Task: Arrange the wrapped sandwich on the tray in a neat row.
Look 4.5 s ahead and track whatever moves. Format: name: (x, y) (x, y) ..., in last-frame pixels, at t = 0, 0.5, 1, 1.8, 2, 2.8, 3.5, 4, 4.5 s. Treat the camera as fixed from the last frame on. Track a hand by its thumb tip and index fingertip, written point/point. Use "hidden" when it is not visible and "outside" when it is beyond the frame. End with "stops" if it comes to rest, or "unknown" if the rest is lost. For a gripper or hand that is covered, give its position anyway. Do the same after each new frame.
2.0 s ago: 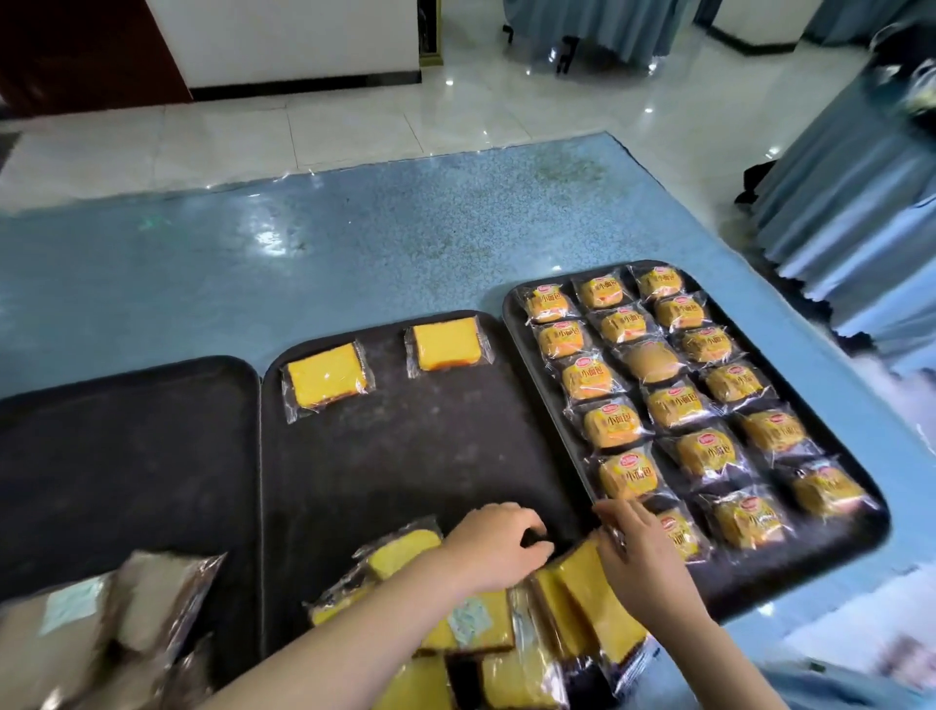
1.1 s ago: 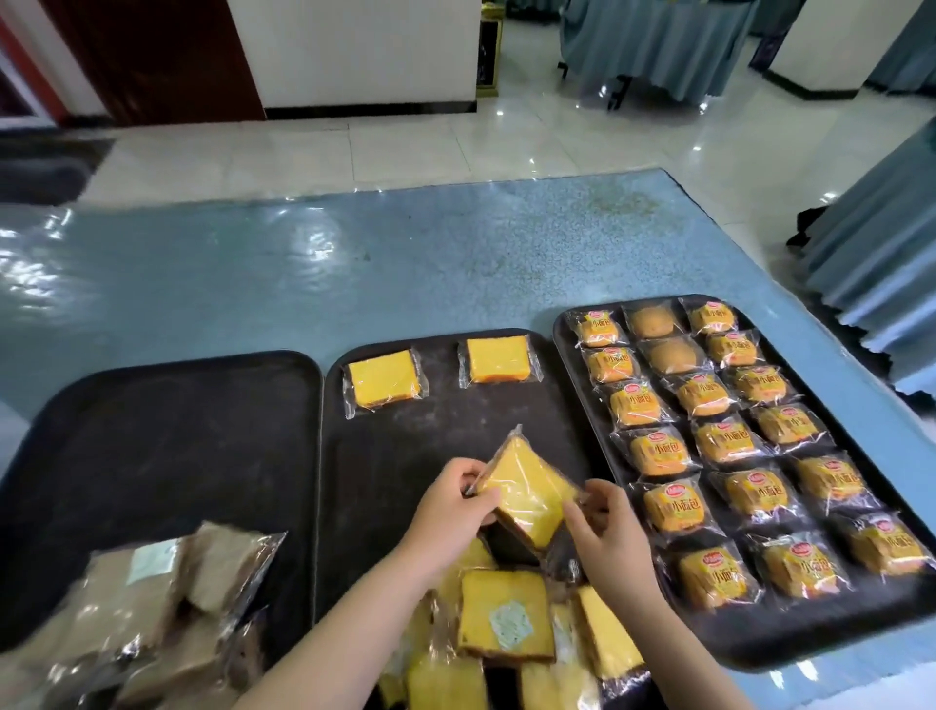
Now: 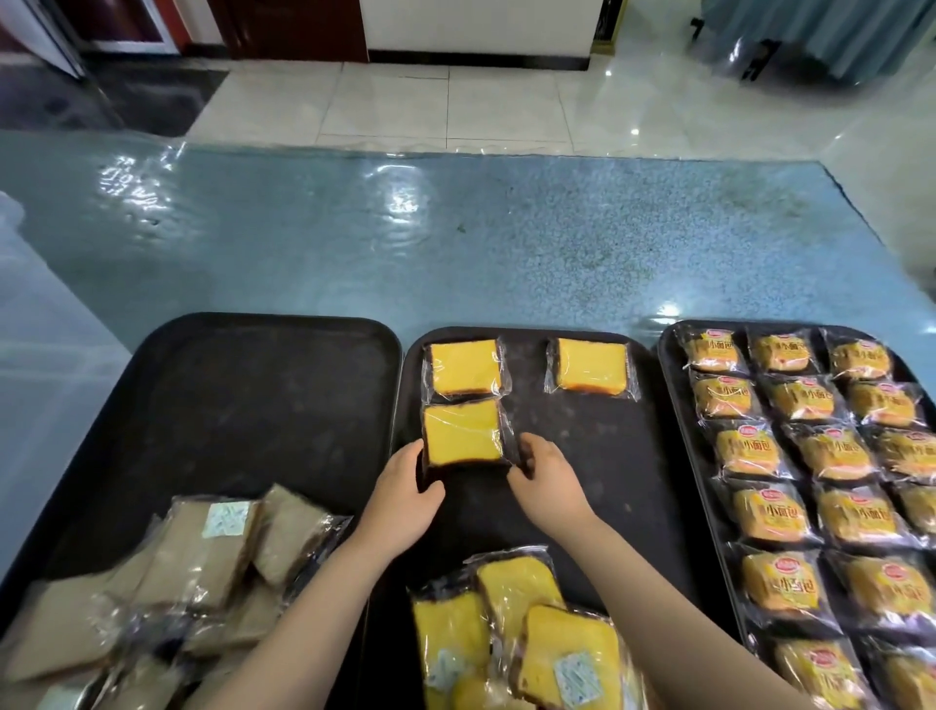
wrapped yellow sandwich: (570, 659) (570, 659) (575, 659) (551, 630) (550, 631) (599, 460) (589, 428) stops
left hand: (438, 480)/(422, 435) (507, 588)/(515, 576) (543, 633)/(530, 587) (519, 594)/(506, 535) (532, 627)/(521, 577) (576, 475)/(576, 450) (554, 466)/(549, 417) (503, 473)/(505, 423) (505, 535)/(504, 493)
right hand: (513, 467)/(520, 434) (585, 599)/(594, 596) (608, 622)/(637, 654) (594, 591)/(604, 579) (579, 604)/(590, 579) (630, 479)/(640, 484) (623, 466)/(616, 438) (599, 490)/(592, 443) (581, 604)/(583, 564)

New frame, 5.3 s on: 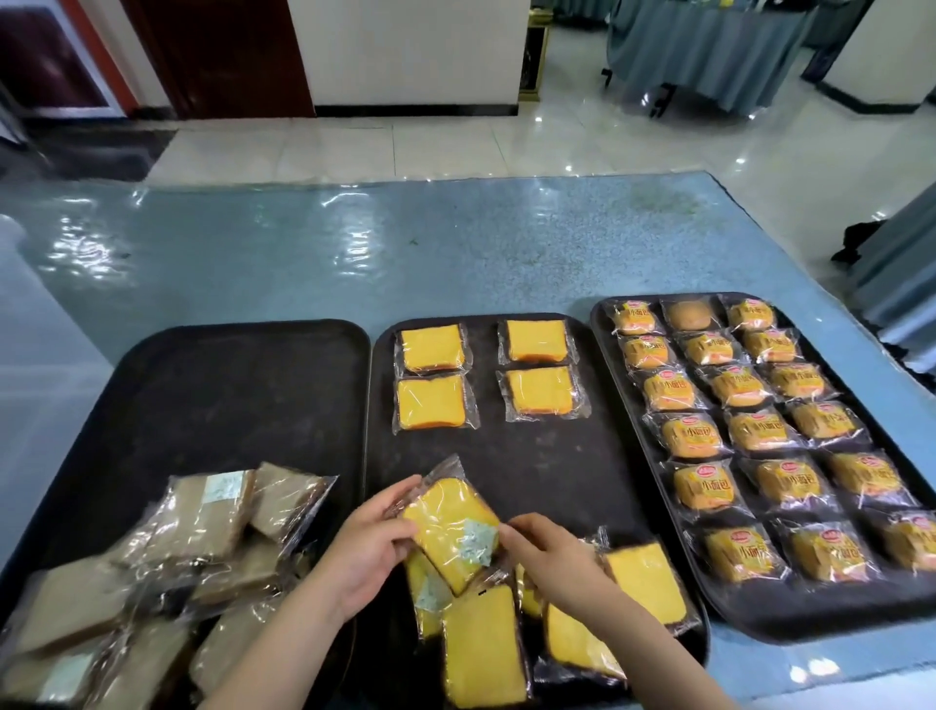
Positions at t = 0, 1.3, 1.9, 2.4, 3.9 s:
wrapped yellow sandwich: (453, 530) (436, 460) stops
wrapped yellow sandwich: (645, 584) (645, 584) (645, 584) (639, 582) (565, 450)
left hand: (422, 533)/(427, 483) (418, 505)/(396, 452) (437, 531)/(449, 500) (565, 549)/(571, 536) (555, 475)/(522, 436)
right hand: (501, 523)/(503, 529) (471, 491)/(454, 462) (540, 523)/(525, 504) (638, 572)/(654, 528) (592, 469)/(586, 433)

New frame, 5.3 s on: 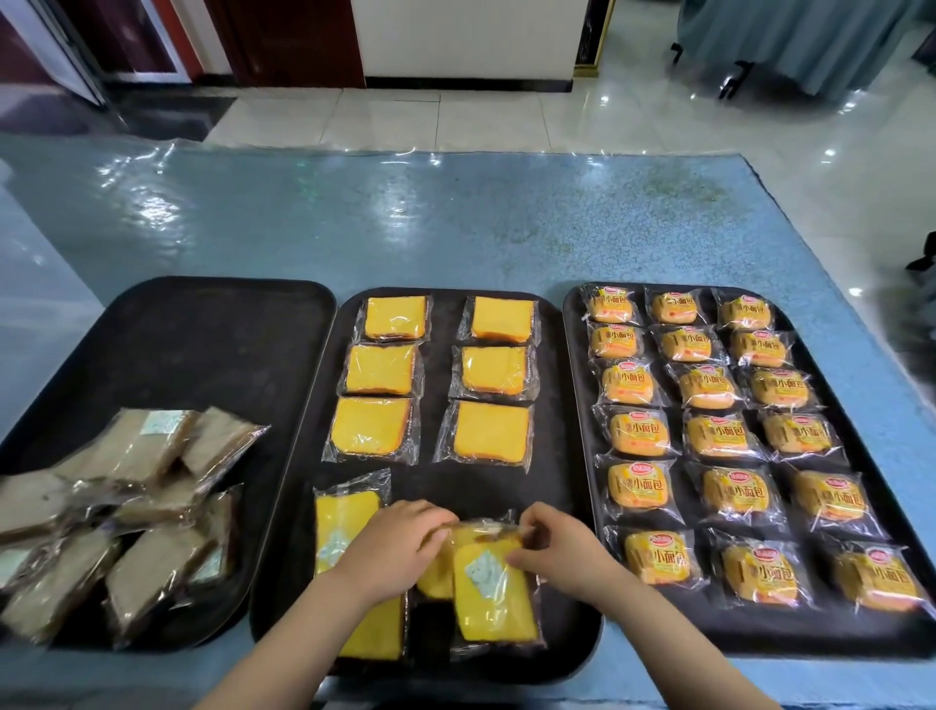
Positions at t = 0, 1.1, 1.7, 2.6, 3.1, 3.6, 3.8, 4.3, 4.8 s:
wrapped yellow sandwich: (493, 589) (471, 491) (477, 502) (482, 503) stops
wrapped yellow sandwich: (445, 564) (445, 564) (445, 564) (445, 564) (445, 564) (464, 608) (484, 608) (490, 609) (493, 609)
wrapped yellow sandwich: (374, 627) (374, 627) (374, 627) (374, 627) (374, 627) (374, 627) (374, 627) (374, 627) (382, 597)
left hand: (446, 522)/(460, 507) (428, 488)/(432, 467) (436, 530)/(440, 508) (455, 486)/(443, 433) (443, 502)/(436, 479) (444, 560)/(440, 546) (464, 564)/(457, 549) (405, 527)/(408, 507) (325, 519)/(336, 470)
right hand: (508, 559)/(524, 541) (513, 515)/(512, 497) (503, 544)/(507, 523) (506, 493)/(505, 450) (522, 534)/(516, 508) (519, 589)/(526, 576) (549, 593)/(544, 579) (526, 562)/(532, 556) (387, 551)/(390, 501)

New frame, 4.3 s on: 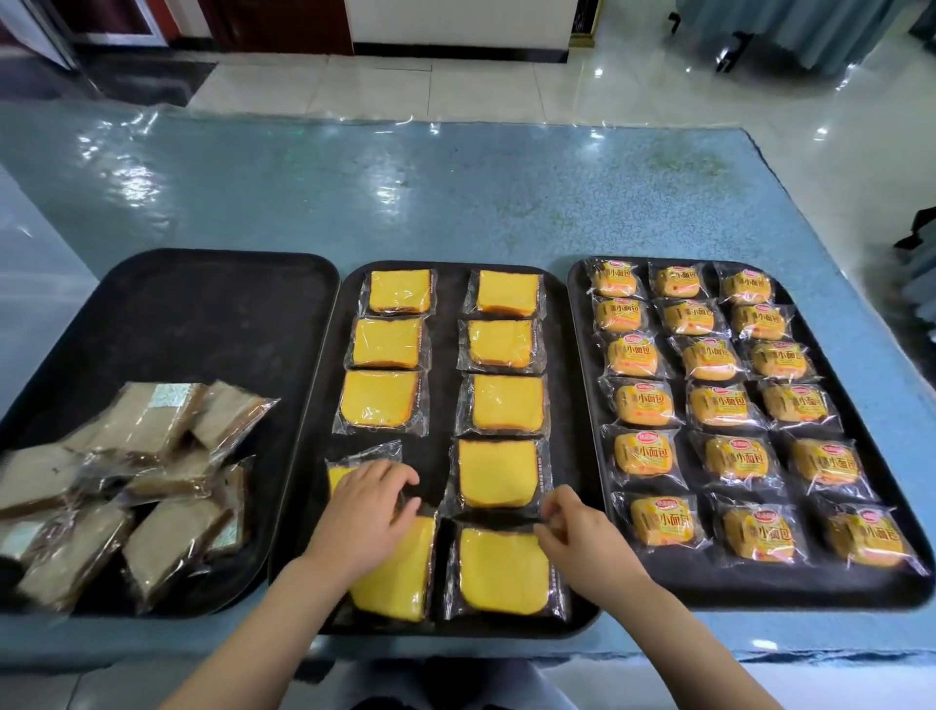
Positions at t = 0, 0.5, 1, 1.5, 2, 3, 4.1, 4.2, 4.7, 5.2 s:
wrapped yellow sandwich: (396, 571) (367, 559) (373, 553) (378, 458) (355, 475) (371, 465) stops
wrapped yellow sandwich: (358, 486) (362, 500) (352, 533) (365, 579) (365, 577) (364, 576) (373, 562) (372, 562) (377, 565) (380, 553)
left hand: (420, 495)/(421, 476) (340, 489)/(348, 441) (333, 528)/(357, 470) (326, 566)/(343, 526) (332, 493)/(324, 433) (311, 638)/(345, 534) (331, 591)/(352, 539) (332, 610)/(355, 551) (363, 574)/(364, 519) (393, 533)/(393, 472)
right hand: (538, 526)/(545, 520) (403, 518)/(404, 471) (403, 529)/(410, 519) (418, 480)/(422, 469) (393, 478)/(410, 469) (356, 628)/(389, 544) (395, 568)/(391, 527) (391, 580)/(383, 538) (473, 549)/(468, 504) (473, 538)/(482, 497)

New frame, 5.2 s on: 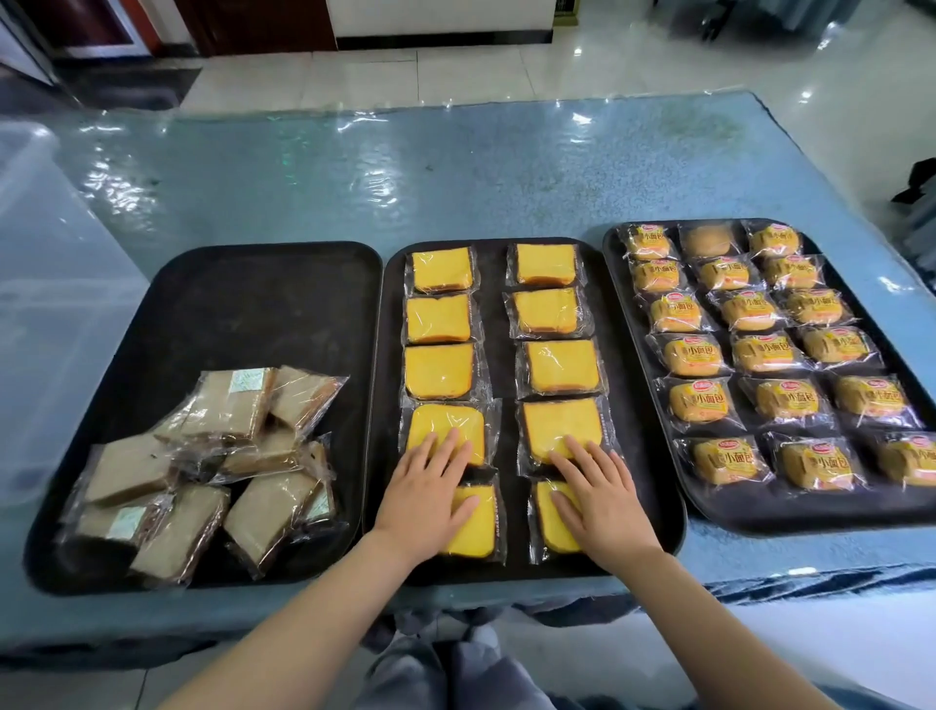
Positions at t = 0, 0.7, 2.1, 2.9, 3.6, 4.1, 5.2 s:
wrapped brown sandwich: (228, 404) (212, 406) (200, 340) (206, 273) (197, 267) stops
wrapped brown sandwich: (304, 398) (304, 398) (304, 398) (304, 398) (285, 391) (292, 387) (315, 298)
left hand: (478, 489)/(468, 435) (282, 441)/(294, 398) (169, 328)/(170, 332) (203, 304)/(198, 282) (208, 359)/(224, 344) (215, 401)/(219, 406) (282, 303)/(280, 276)
right hand: (555, 487)/(553, 453) (352, 434)/(359, 396) (217, 352)/(241, 322) (220, 303)/(236, 275) (267, 371)/(286, 342) (257, 402)/(306, 353) (315, 321)/(322, 295)

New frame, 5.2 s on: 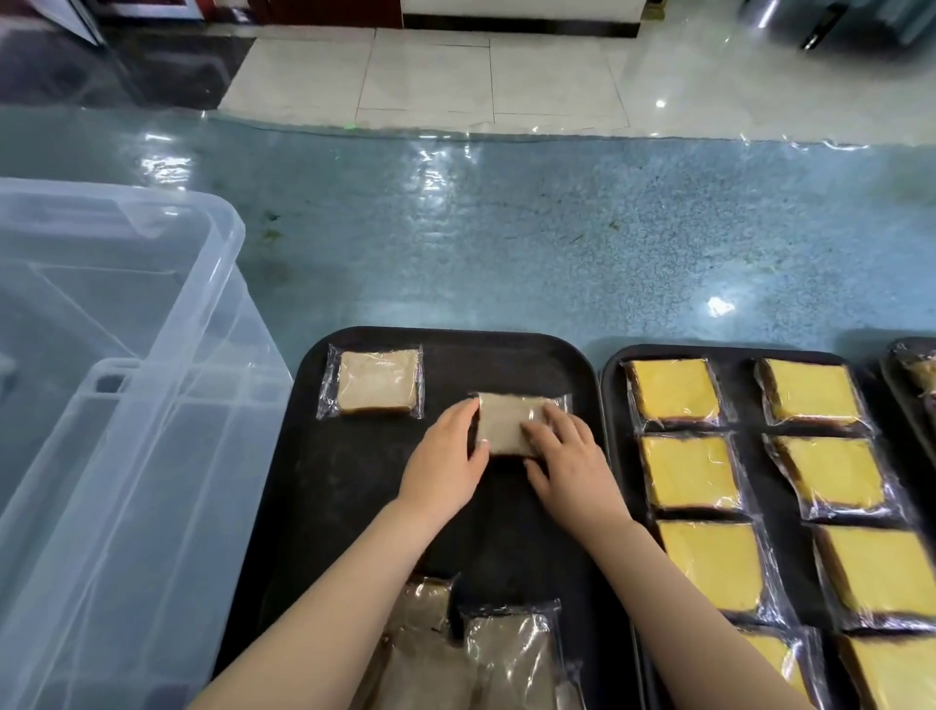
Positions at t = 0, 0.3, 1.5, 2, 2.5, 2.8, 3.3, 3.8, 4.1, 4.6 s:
wrapped brown sandwich: (516, 423) (517, 376) stops
wrapped brown sandwich: (510, 659) (510, 659) (514, 672) (563, 574) (426, 503) (373, 462) (354, 451) (349, 461) stops
wrapped brown sandwich: (424, 673) (424, 673) (424, 673) (440, 699) (440, 692) (440, 692) (440, 692) (440, 695) (454, 702) (471, 542)
left hand: (486, 437)/(477, 393) (475, 408)/(470, 364) (454, 591)/(464, 569) (448, 661)/(458, 584) (393, 540)/(392, 504) (355, 493)/(337, 447) (345, 502)/(322, 448) (412, 629)/(415, 617) (432, 657)/(430, 638) (411, 561)/(403, 534)
right hand: (525, 463)/(528, 421) (524, 412)/(528, 380) (523, 642)/(552, 586) (606, 567)/(634, 532) (457, 522)/(471, 503) (409, 508)/(406, 498) (416, 515)/(429, 467) (462, 654)/(472, 609) (469, 650)/(474, 605) (536, 584)/(550, 562)

